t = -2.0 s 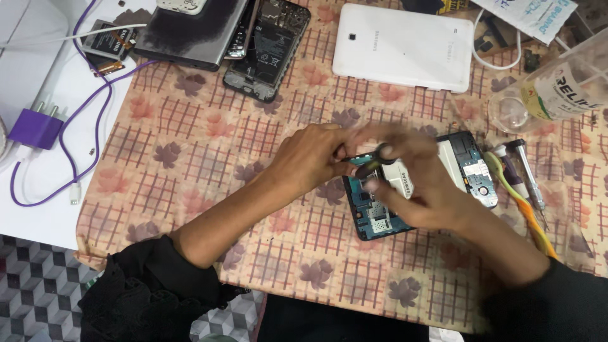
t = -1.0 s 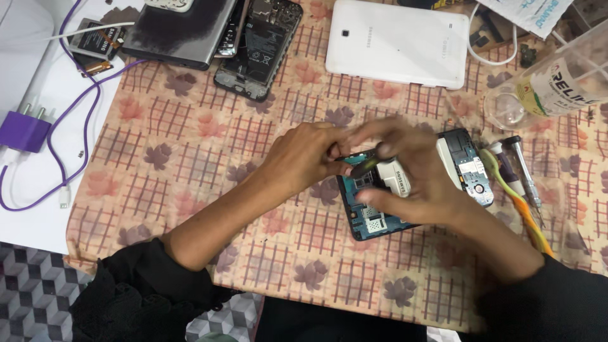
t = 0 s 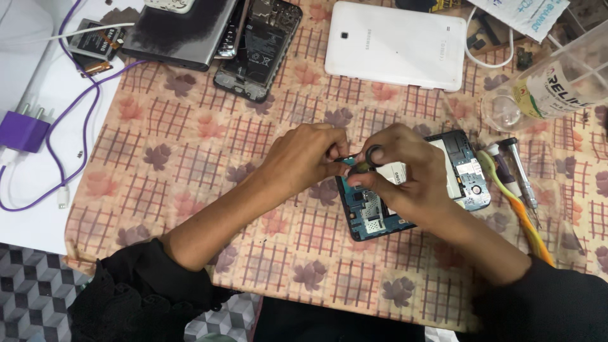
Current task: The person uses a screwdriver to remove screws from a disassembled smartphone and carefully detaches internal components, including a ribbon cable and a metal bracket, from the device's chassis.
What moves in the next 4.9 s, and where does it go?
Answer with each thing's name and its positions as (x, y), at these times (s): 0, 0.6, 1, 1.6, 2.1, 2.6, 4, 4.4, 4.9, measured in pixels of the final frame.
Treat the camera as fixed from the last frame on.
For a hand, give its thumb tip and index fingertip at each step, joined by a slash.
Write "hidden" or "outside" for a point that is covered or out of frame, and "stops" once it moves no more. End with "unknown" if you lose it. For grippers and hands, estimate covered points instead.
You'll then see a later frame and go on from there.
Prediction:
green and black precision screwdriver: (363, 165) (360, 159) (361, 157) (371, 154) (354, 167) (377, 157) (362, 155) (370, 152) (356, 164)
right hand: (353, 182)/(370, 153) (356, 175)/(368, 142) (352, 175)/(370, 136) (364, 166)/(390, 130) (354, 185)/(364, 149) (372, 175)/(404, 142) (353, 172)/(379, 135) (364, 169)/(387, 127) (353, 180)/(368, 152)

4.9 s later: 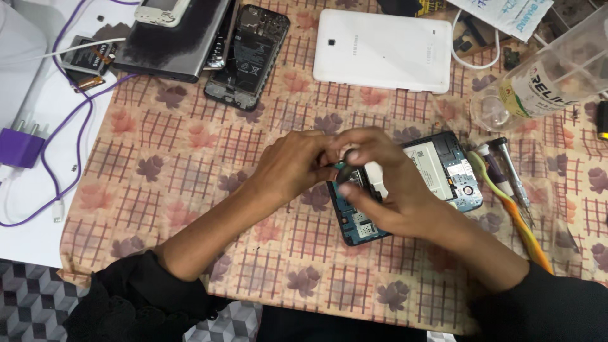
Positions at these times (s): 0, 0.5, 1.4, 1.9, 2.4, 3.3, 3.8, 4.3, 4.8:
green and black precision screwdriver: (347, 169) (347, 170) (352, 162) (344, 170) (348, 164) (396, 145) (399, 143) stops
left hand: (332, 176)/(327, 168) (332, 176)/(327, 168) (332, 177)/(324, 168) (335, 178)/(327, 166) (333, 179)/(328, 165) (325, 177)/(349, 157) (328, 176)/(355, 153) (336, 177)/(346, 168) (337, 179)/(347, 169)
right hand: (346, 185)/(358, 158) (349, 190)/(360, 159) (350, 184)/(364, 146) (343, 189)/(356, 155) (343, 182)/(361, 147) (387, 157)/(420, 121) (388, 157)/(422, 119) stops

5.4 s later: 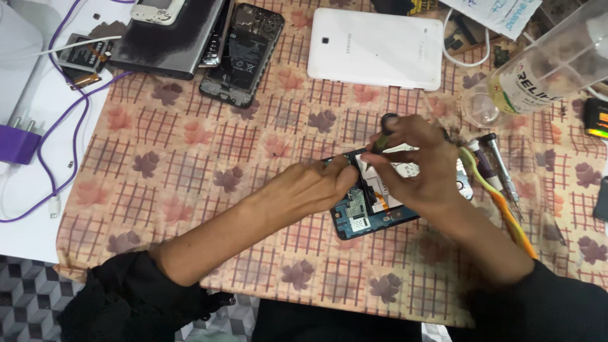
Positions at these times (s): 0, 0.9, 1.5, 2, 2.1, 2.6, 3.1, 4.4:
green and black precision screwdriver: (381, 142) (377, 141) (379, 137) (355, 154) (352, 161) (348, 163) (348, 162) (334, 160)
left hand: (326, 177)/(334, 172) (328, 181)/(332, 176) (327, 160)/(329, 148) (325, 181)/(319, 166) (326, 178)/(318, 163) (327, 178)/(319, 163) (324, 177)/(319, 163) (324, 173)/(320, 162)
right hand: (368, 155)/(390, 119) (362, 156)/(389, 117) (363, 153)/(391, 111) (346, 173)/(373, 136) (341, 175)/(362, 143) (341, 178)/(362, 148) (339, 178)/(360, 150) (327, 180)/(336, 143)

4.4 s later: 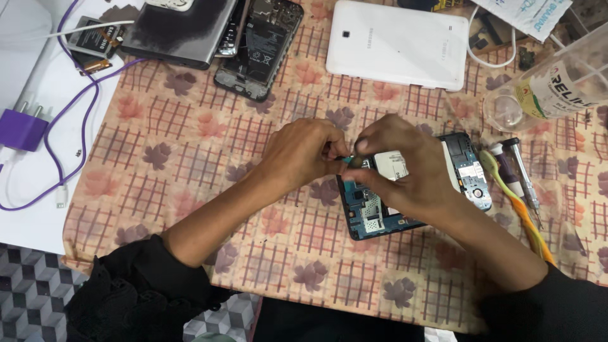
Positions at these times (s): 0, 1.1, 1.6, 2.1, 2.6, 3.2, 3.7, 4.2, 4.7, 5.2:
green and black precision screwdriver: (357, 160) (362, 157) (370, 146) (377, 147) (361, 176) (350, 189) (355, 187) (343, 184) (344, 202) (380, 171)
right hand: (348, 179)/(363, 142) (354, 177)/(368, 142) (358, 159)/(389, 122) (375, 158)/(401, 117) (354, 184)/(365, 174) (359, 194)/(357, 178) (358, 195)/(361, 178) (357, 187)/(358, 175) (364, 179)/(351, 177) (368, 179)/(363, 166)

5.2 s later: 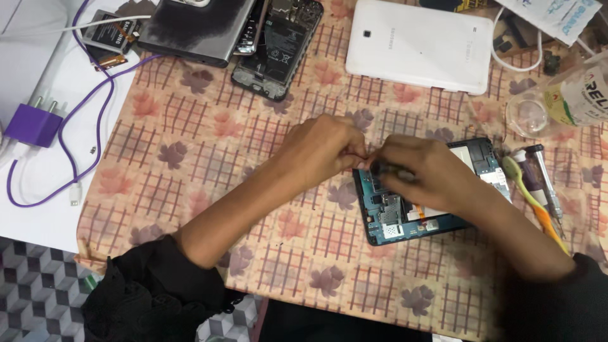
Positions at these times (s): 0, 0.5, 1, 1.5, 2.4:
green and black precision screwdriver: (397, 172) (403, 135) stops
left hand: (357, 168)/(357, 156) (351, 171)/(350, 172) (351, 183)/(352, 165) (356, 188)/(352, 175) (321, 175)/(316, 173)
right hand: (384, 180)/(379, 166) (392, 137)/(396, 124) stops

